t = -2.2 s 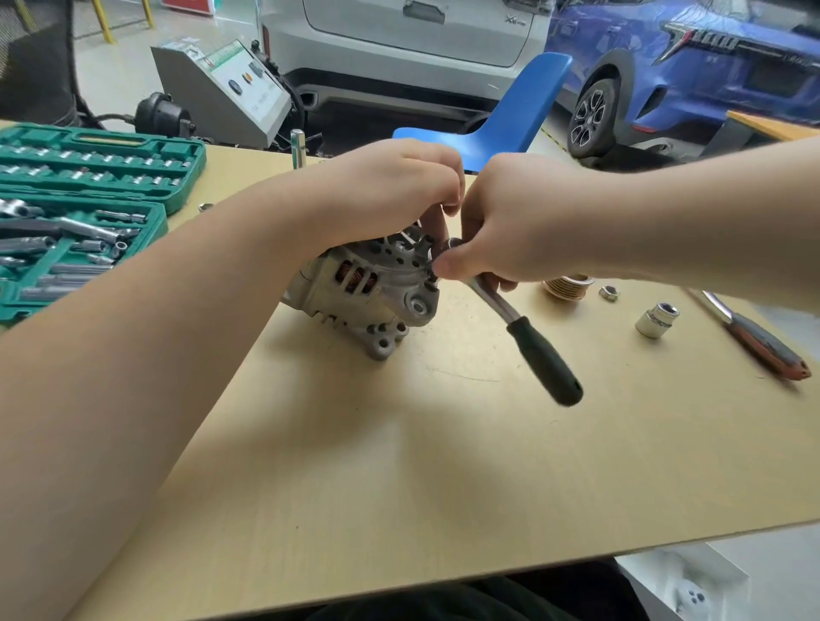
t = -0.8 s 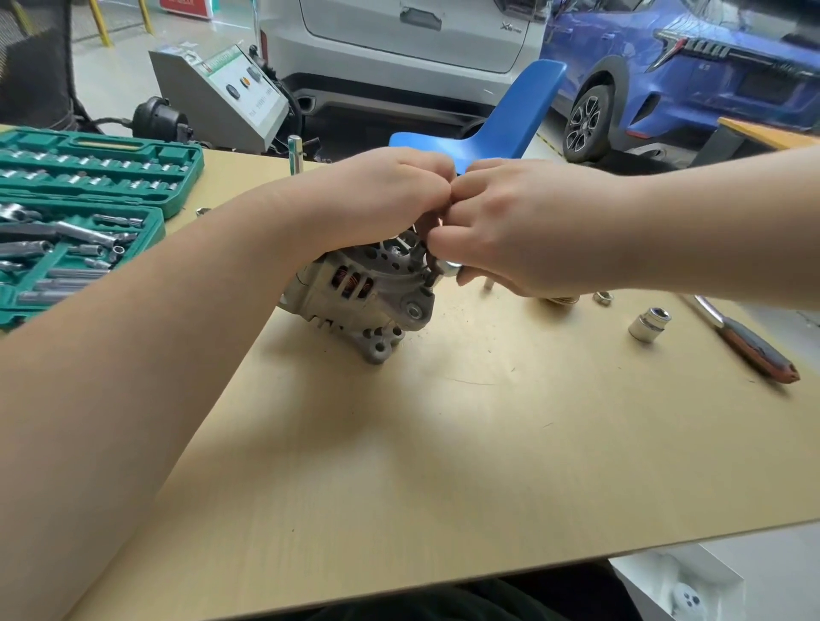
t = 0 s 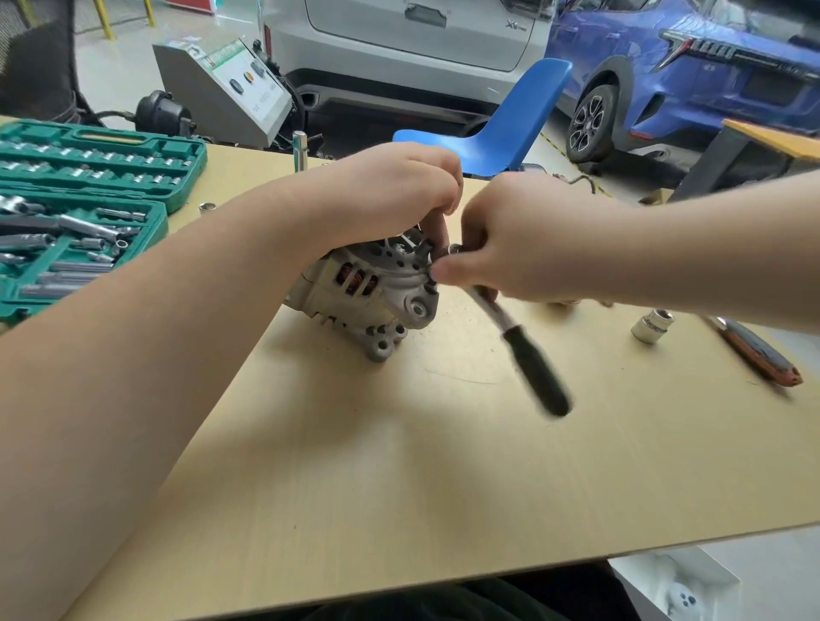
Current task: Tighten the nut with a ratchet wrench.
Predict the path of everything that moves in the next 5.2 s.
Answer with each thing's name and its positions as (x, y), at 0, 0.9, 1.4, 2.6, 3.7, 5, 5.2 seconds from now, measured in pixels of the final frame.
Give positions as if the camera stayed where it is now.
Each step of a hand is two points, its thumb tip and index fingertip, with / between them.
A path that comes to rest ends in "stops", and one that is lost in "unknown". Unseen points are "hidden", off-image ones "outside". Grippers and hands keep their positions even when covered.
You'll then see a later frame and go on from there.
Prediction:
green-handled ratchet wrench: (510, 330) (453, 271) (539, 322) (550, 323) (493, 331) (505, 330) (455, 267)
right hand: (431, 265)/(476, 270) (462, 261)/(479, 249) (439, 273)/(478, 267) (445, 277)/(481, 262) (423, 260)/(469, 273) (423, 262)/(470, 269) (449, 279)/(463, 253)

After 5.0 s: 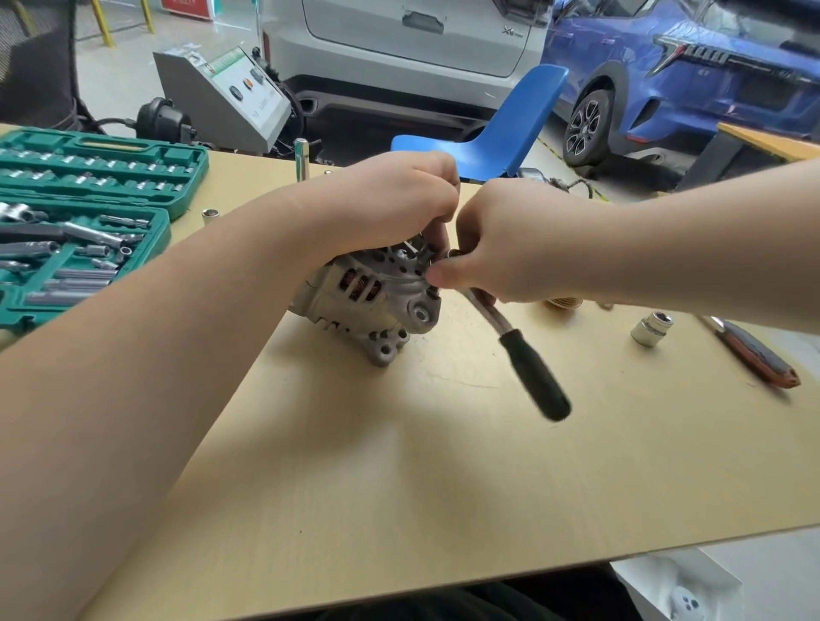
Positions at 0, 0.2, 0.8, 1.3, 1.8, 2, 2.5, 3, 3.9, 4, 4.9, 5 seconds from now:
green-handled ratchet wrench: (507, 334) (457, 273) (463, 270) (502, 337) (522, 321) (508, 337) (520, 324) (504, 342) (482, 366) (478, 374) (469, 372) (469, 372)
silver alternator: (373, 288) (373, 288) (374, 288) (374, 288) (372, 287) (374, 288) (373, 288) (372, 289) (374, 285) (374, 285) (367, 268) (365, 268)
left hand: (442, 207)/(458, 214) (441, 208)/(456, 217) (440, 208)/(454, 220) (443, 205)/(457, 218) (438, 206)/(454, 218) (441, 206)/(456, 220) (438, 204)/(454, 216) (439, 214)/(454, 226) (444, 219)/(457, 221) (436, 193)/(445, 196) (400, 187)/(400, 158) (396, 188)/(398, 158)
right hand: (425, 268)/(471, 274) (451, 285)/(465, 258) (450, 288)/(460, 258) (422, 267)/(470, 275) (438, 279)/(476, 266) (426, 272)/(476, 276) (439, 279)/(489, 271) (467, 254)/(480, 253) (464, 295)/(472, 324) (456, 309)/(468, 328) (445, 271)/(457, 282) (443, 271)/(454, 285)

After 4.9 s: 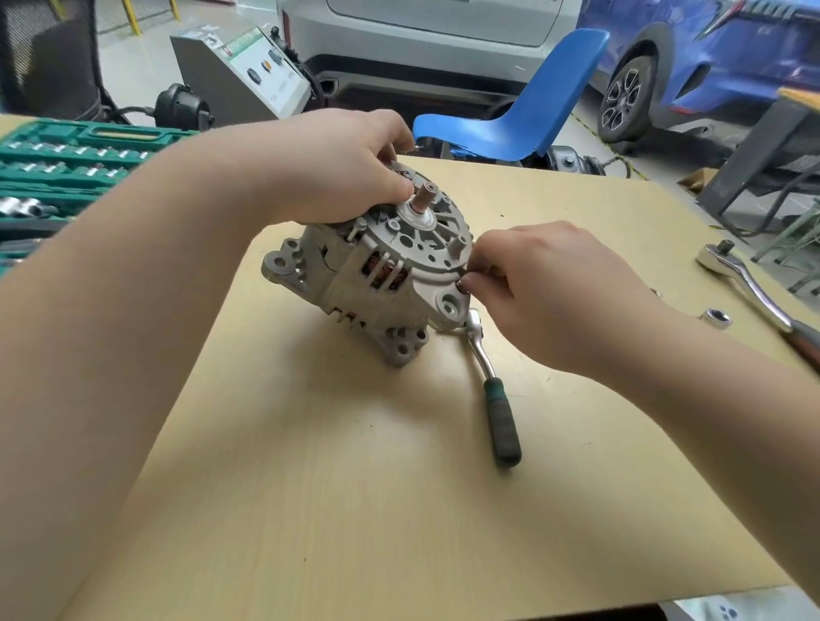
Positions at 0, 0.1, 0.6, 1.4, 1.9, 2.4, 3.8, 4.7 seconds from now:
green-handled ratchet wrench: (493, 382) (493, 382) (493, 382) (541, 305) (491, 250) (474, 244) (454, 255) (453, 265)
silver alternator: (381, 262) (379, 263) (366, 266) (342, 270) (347, 273) (358, 292) (361, 303) (359, 304)
left hand: (417, 172)/(417, 139) (412, 173)/(415, 138) (421, 148)/(404, 148) (392, 145)/(355, 189) (427, 195)/(459, 213) (410, 237)/(447, 251) (417, 230)/(446, 265) (410, 235)/(456, 257)
right hand: (466, 268)/(480, 279) (464, 267)/(477, 282) (479, 275)/(487, 302) (477, 247)/(462, 257) (468, 247)/(472, 253) (445, 238)/(472, 253) (430, 251)/(460, 265) (430, 252)/(474, 258)

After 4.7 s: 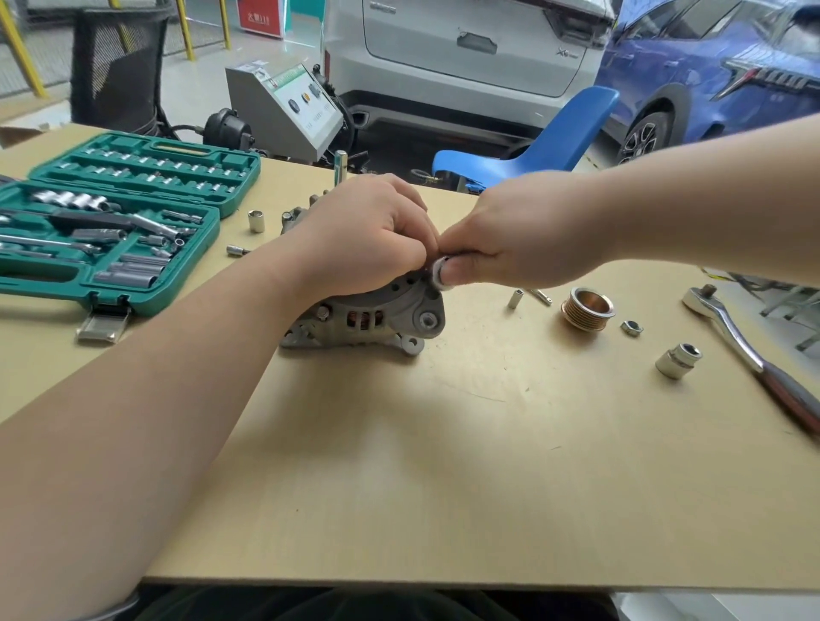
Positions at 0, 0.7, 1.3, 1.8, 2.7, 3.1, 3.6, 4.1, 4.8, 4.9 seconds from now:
green-handled ratchet wrench: (442, 271) (429, 272) (431, 272) (433, 278) (485, 308) (516, 284) (521, 279) (538, 282) (494, 281) (494, 282)
silver alternator: (365, 302) (360, 301) (362, 300) (360, 298) (360, 267) (385, 270) stops
left hand: (412, 248)/(448, 269) (413, 248)/(455, 265) (413, 246)/(447, 266) (417, 241)/(458, 262) (325, 194)/(369, 218) (339, 211)/(355, 210) (327, 236)/(350, 215) (334, 242)/(353, 211) (345, 255)/(358, 201) (344, 254)/(359, 205)
right hand: (426, 263)/(464, 272) (415, 255)/(452, 275) (418, 269)/(458, 267) (417, 259)/(488, 275) (438, 288)/(479, 324) (468, 268)/(501, 301) (478, 258)/(502, 286) (496, 268)/(516, 292) (467, 279)/(478, 288) (467, 273)/(469, 287)

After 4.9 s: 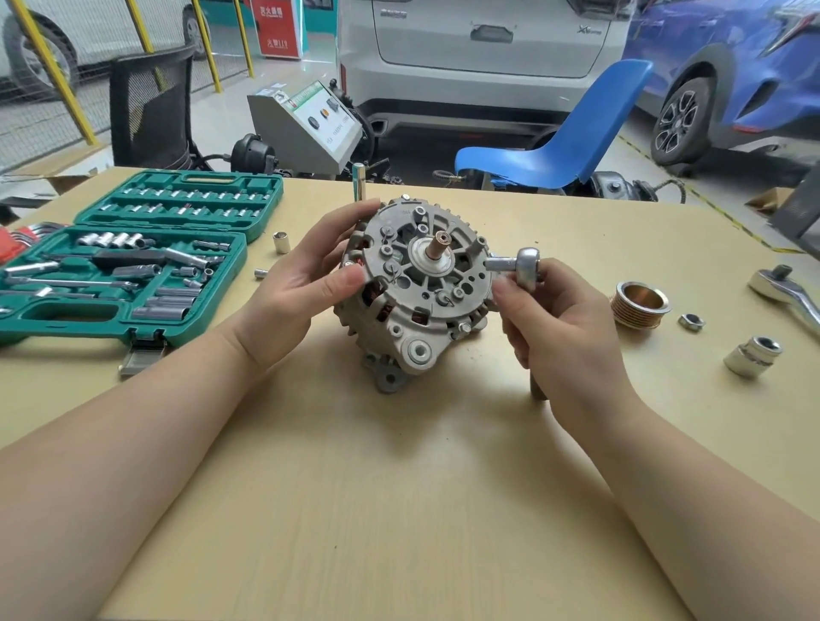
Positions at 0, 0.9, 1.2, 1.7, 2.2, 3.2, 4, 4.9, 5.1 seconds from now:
green-handled ratchet wrench: (529, 288) (571, 291) (578, 306) (586, 353) (530, 284) (529, 379) (482, 337) (512, 341) (519, 342)
silver alternator: (415, 288) (446, 305) (436, 309) (432, 306) (419, 313) (418, 319) (415, 313) (419, 323) (420, 322)
left hand: (366, 272)/(379, 218) (474, 261)/(519, 226) (485, 272)/(546, 258) (498, 284)/(546, 262) (502, 309)/(536, 267) (508, 319)/(519, 284) (495, 310)/(530, 275) (510, 324)/(492, 315) (507, 315)/(498, 310)
right hand: (498, 281)/(502, 295) (531, 295)/(540, 278) (525, 301)/(541, 286) (510, 296)/(538, 291) (514, 301)/(513, 280) (505, 286)/(539, 287) (509, 325)/(506, 293) (493, 257)/(494, 275) (511, 257)/(511, 282)

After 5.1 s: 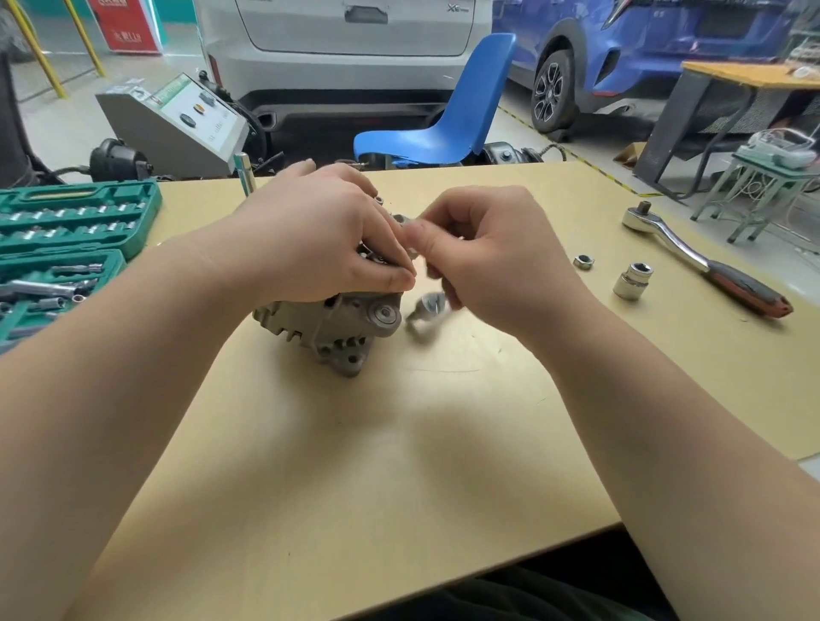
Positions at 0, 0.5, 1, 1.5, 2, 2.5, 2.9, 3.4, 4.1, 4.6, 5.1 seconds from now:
green-handled ratchet wrench: (436, 305) (491, 302) (456, 260) (457, 260) (445, 254) (479, 252) (477, 328) (466, 336) (444, 252) (435, 246) (439, 246)
left hand: (420, 281)/(413, 278) (420, 279)/(420, 272) (422, 288)/(423, 268) (413, 330)/(435, 257) (413, 345)/(413, 281) (416, 342)/(417, 284) (418, 341)/(432, 273) (425, 345)/(434, 282) (429, 341)/(439, 284) (430, 339)/(430, 273) (428, 336)/(429, 269)
right hand: (412, 222)/(417, 248) (464, 351)/(444, 310) (447, 263)/(454, 274) (431, 281)/(430, 235) (436, 266)/(430, 247) (430, 272)/(412, 244) (402, 253)/(440, 268) (400, 251)/(434, 264) (421, 278)/(437, 260) (417, 260)/(431, 248) (421, 268)/(430, 249)

